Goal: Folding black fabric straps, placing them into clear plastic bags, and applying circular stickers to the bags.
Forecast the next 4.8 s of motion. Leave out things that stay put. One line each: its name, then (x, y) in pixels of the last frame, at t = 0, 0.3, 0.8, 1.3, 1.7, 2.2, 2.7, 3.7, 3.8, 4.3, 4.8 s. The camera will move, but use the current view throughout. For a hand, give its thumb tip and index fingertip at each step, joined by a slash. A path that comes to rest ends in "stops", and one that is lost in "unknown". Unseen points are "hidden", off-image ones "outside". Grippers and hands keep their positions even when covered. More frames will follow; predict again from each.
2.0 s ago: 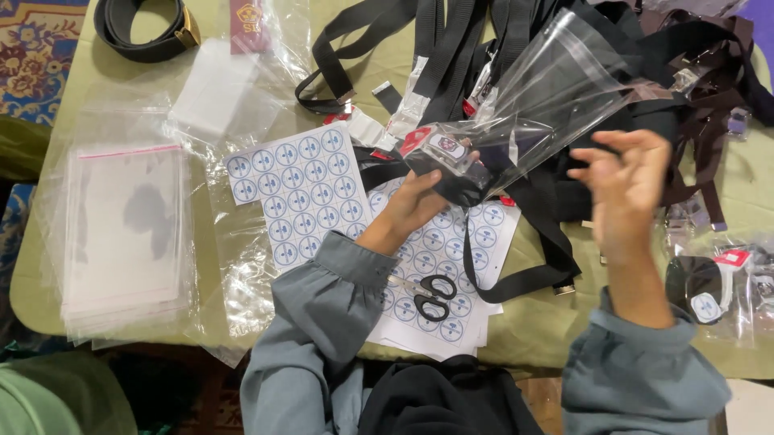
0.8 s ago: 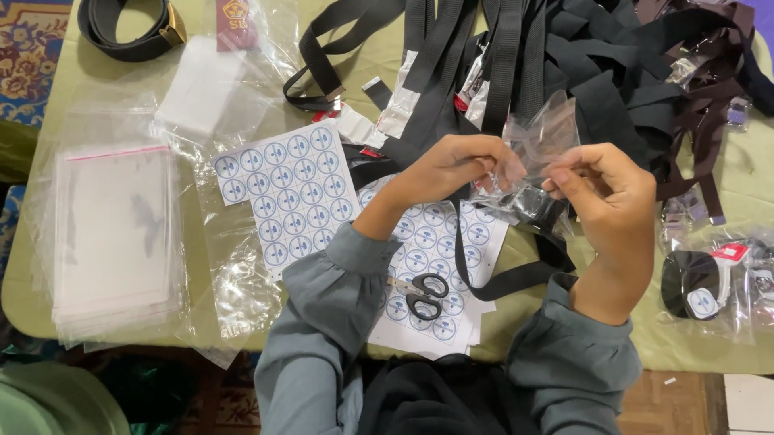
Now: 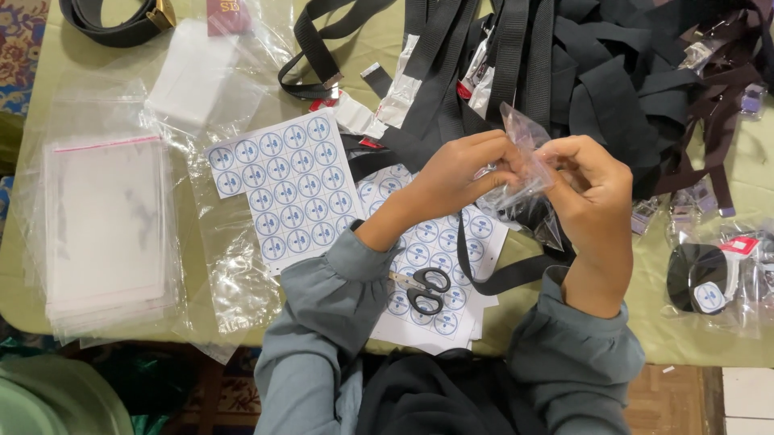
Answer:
clear plastic bag with rolled black belt: (522, 169) (530, 149) (515, 148) (516, 147) (519, 152) (522, 149) (522, 145) (529, 142) (529, 141) (534, 145) (533, 151)
left hand: (519, 178)/(513, 176) (492, 152)/(485, 156) (466, 125)/(450, 112) (467, 136)/(462, 134) (468, 141)/(460, 144) (456, 154)/(462, 163) (453, 147)/(453, 156) (472, 148)/(473, 153) (470, 149)/(472, 154) (484, 152)/(480, 161) (487, 165)/(483, 173)
right hand: (536, 161)/(538, 162) (563, 154)/(568, 154) (583, 148)/(585, 146) (568, 170)/(566, 168) (588, 158)/(587, 157) (589, 153)/(588, 152) (591, 151)/(587, 150) (595, 145)/(593, 143) (592, 144)/(592, 144) (586, 143)/(581, 144) (586, 143)/(584, 142)

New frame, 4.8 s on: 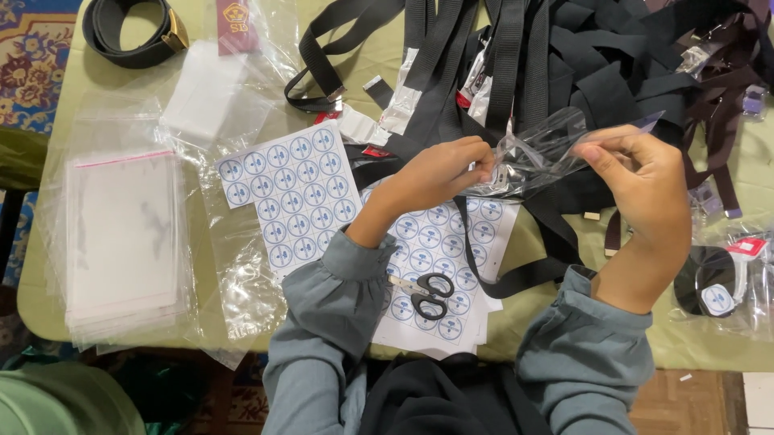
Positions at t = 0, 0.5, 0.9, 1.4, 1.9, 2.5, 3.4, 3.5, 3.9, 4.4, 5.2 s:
clear plastic bag with rolled black belt: (530, 157) (531, 147) (527, 133) (529, 127) (528, 127) (527, 123) (497, 132) (493, 128) (511, 121) (516, 128) (516, 128)
sheet of round blue stickers with cut corner: (293, 193) (293, 193) (293, 193) (293, 193) (293, 193) (293, 193) (293, 193) (293, 193) (293, 193) (293, 197) (382, 65)
black-handled scissors: (423, 291) (423, 291) (423, 291) (423, 291) (423, 291) (423, 291) (423, 291) (423, 291) (423, 291) (423, 291) (393, 278)
left hand: (485, 172)/(482, 180) (479, 158)/(473, 164) (457, 122)/(451, 136) (430, 157)/(445, 147) (452, 165)/(448, 163) (439, 163)/(439, 163) (405, 162)/(397, 164) (402, 158)/(391, 157) (385, 128)/(381, 134) (312, 173)/(302, 135) (299, 79)/(307, 71)
right hand: (581, 148)/(580, 147) (590, 144)/(589, 148) (596, 139)/(598, 145) (591, 135)/(591, 144) (594, 136)/(591, 144) (595, 134)/(593, 142) (565, 133)/(564, 134) (569, 131)/(568, 130) (607, 122)/(609, 105) (450, 303)/(430, 273) (442, 290)/(421, 283)

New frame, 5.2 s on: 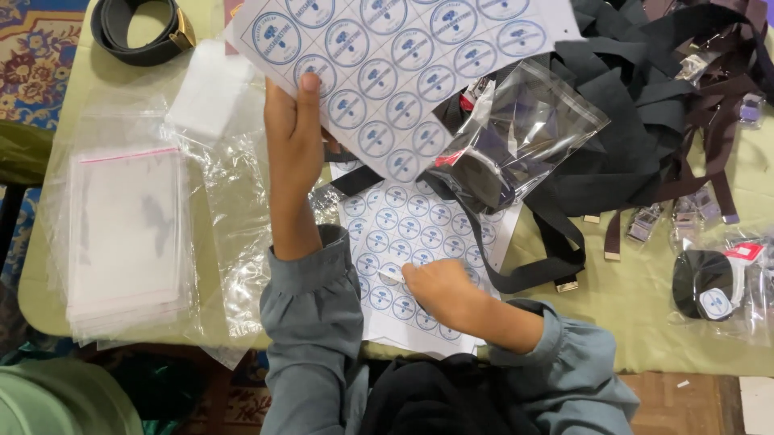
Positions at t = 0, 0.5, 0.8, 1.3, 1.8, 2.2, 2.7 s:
sheet of round blue stickers with cut corner: (393, 60) (510, 73) (539, 78) (496, 95) (378, 101) (387, 129) (389, 128)
black-handled scissors: (394, 277) (664, 175) (568, 170) (541, 155) (449, 253) (440, 250) (462, 243)
left hand: (309, 75)/(315, 68) (417, 98)/(421, 71) (437, 108)/(446, 87) (483, 170)/(492, 173) (416, 179)/(416, 201) (412, 195)/(419, 223) (426, 200)/(428, 235)
right hand: (443, 289)/(422, 282) (634, 211)/(652, 168) (531, 189)/(555, 168) (522, 156)/(542, 140) (434, 266)/(432, 251) (427, 269)/(425, 253) (455, 259)/(453, 249)

